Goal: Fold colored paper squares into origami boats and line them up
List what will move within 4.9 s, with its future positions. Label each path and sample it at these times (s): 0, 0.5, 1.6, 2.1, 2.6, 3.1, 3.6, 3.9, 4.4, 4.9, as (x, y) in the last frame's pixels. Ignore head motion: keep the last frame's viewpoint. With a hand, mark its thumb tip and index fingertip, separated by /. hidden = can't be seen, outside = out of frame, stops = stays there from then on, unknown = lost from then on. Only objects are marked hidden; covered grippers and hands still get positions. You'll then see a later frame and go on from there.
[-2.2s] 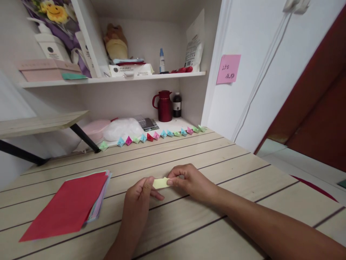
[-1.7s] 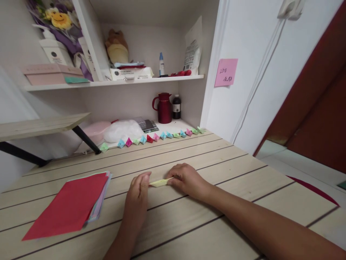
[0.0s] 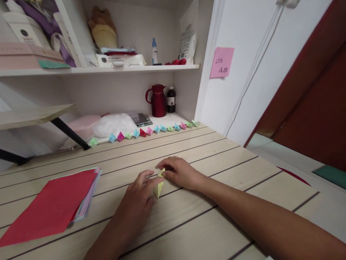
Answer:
yellow origami boat: (159, 185) (159, 183) (159, 179) (160, 183) (161, 185) (163, 187) (165, 183) (166, 184) (167, 185) (165, 181)
left hand: (151, 198)/(165, 179) (152, 198)/(162, 190) (153, 194)/(158, 188) (153, 195)/(161, 191) (151, 193)/(162, 194) (155, 192)/(162, 192) (157, 194)/(163, 195) (158, 191)/(162, 197) (162, 197)/(166, 190) (158, 194)/(166, 188)
right hand: (165, 174)/(158, 169) (164, 171)/(158, 171) (163, 171)/(158, 166) (164, 181)/(159, 177) (166, 185)/(159, 185) (163, 183)/(163, 187) (166, 173)/(162, 167) (167, 174)/(168, 174) (168, 175)/(169, 178) (167, 171)/(167, 173)

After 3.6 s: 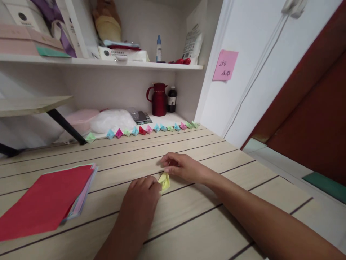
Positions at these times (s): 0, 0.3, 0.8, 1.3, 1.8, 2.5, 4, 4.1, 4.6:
yellow origami boat: (164, 182) (164, 183) (166, 184) (164, 180) (161, 181) (149, 177) (70, 136) (82, 132) (98, 132)
left hand: (155, 193)/(161, 194) (156, 190)/(160, 196) (160, 196)/(165, 189) (156, 193)/(164, 187) (158, 196)/(158, 198) (156, 194)/(154, 191) (72, 140)/(72, 143) (83, 137)/(84, 139) (101, 133)/(102, 136)
right hand: (165, 172)/(161, 166) (166, 173)/(166, 173) (167, 174)/(167, 177) (166, 170)/(166, 172) (165, 156)/(162, 162) (167, 153)/(164, 156) (161, 163)/(162, 172) (160, 163)/(164, 173) (158, 164)/(160, 173)

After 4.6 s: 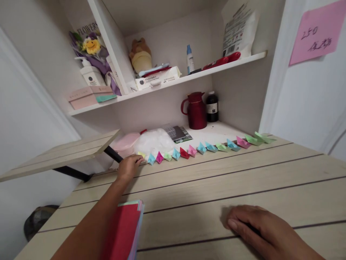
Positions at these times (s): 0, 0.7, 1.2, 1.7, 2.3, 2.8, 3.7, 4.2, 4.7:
red paper square: (122, 231) (122, 231) (122, 231) (122, 231) (122, 231) (114, 235) (113, 232) (184, 192) (216, 228)
left hand: (144, 160)/(144, 161) (142, 164)/(145, 165) (139, 165)/(143, 166) (140, 166)/(143, 167) (127, 170)/(133, 166) outside/(110, 240) outside/(99, 258) (187, 215)/(185, 200) (227, 235)/(216, 213)
right hand: (227, 223)/(234, 238) (228, 223)/(233, 238) (228, 223)/(233, 238) (227, 222)/(236, 240) (227, 220)/(240, 240) (232, 224)/(234, 234) (233, 226)/(234, 235) (271, 259)/(229, 183) (260, 232)/(245, 215)

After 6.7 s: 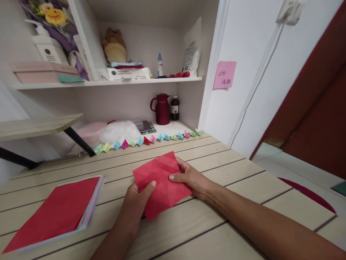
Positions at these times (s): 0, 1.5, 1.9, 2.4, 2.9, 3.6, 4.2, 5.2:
left hand: (158, 181)/(158, 177) (154, 187)/(149, 182) (150, 188)/(147, 188) (142, 173)/(140, 166) (141, 190)/(157, 181) (149, 200)/(168, 197) (150, 198)/(168, 190) (157, 199)/(172, 196)
right hand: (172, 180)/(167, 164) (170, 176)/(170, 174) (172, 170)/(168, 164) (171, 175)/(170, 160) (175, 177)/(175, 181) (174, 185)/(171, 184) (166, 179)/(170, 175) (171, 177)/(179, 176)

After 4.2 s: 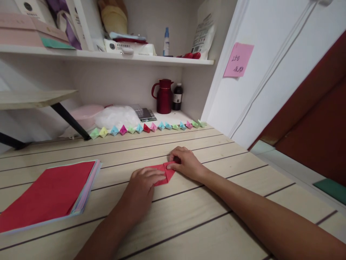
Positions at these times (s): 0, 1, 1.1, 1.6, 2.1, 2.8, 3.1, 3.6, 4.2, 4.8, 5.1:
red paper square: (163, 173) (165, 171) (167, 171) (168, 173) (169, 183) (189, 185) (184, 182) (171, 171) (166, 171) stops
left hand: (150, 185)/(169, 178) (157, 187)/(173, 184) (154, 182)/(170, 178) (165, 177)/(172, 177) (163, 166)/(161, 167) (168, 188)/(183, 177) (172, 199)/(178, 186) (167, 192)/(169, 183) (166, 198)/(169, 183) (162, 197)/(170, 182) (161, 196)/(170, 183)
right hand: (167, 167)/(171, 164) (173, 165)/(181, 165) (173, 162)/(183, 163) (171, 159)/(178, 161) (171, 177)/(158, 166) (178, 174)/(179, 177) (176, 168)/(170, 167) (187, 169)/(173, 162) (175, 168)/(176, 168) (174, 163)/(176, 156) (179, 157)/(180, 149)

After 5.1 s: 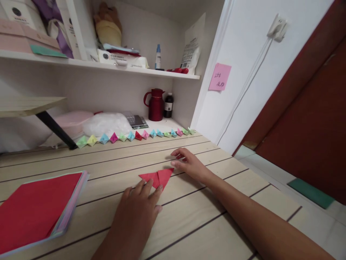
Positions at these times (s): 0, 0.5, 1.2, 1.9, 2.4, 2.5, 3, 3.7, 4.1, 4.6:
red paper square: (158, 178) (155, 181) (156, 182) (164, 175) (154, 176) (155, 175) (163, 174) (159, 171) (150, 167) (148, 169)
left hand: (153, 206)/(162, 192) (153, 204)/(163, 191) (151, 203)/(162, 195) (156, 181)/(148, 171) (151, 178)/(142, 168) (151, 178)/(141, 167) (155, 177)/(156, 174) (152, 179)/(144, 176) (160, 181)/(153, 168) (139, 167)/(151, 165)
right hand: (171, 165)/(172, 157) (160, 174)/(160, 170) (159, 177)/(159, 174) (161, 165)/(165, 168) (170, 155)/(164, 153) (167, 159)/(161, 154) (165, 169)/(163, 165) (162, 181)/(162, 172) (162, 181)/(159, 181) (162, 178)/(161, 181)

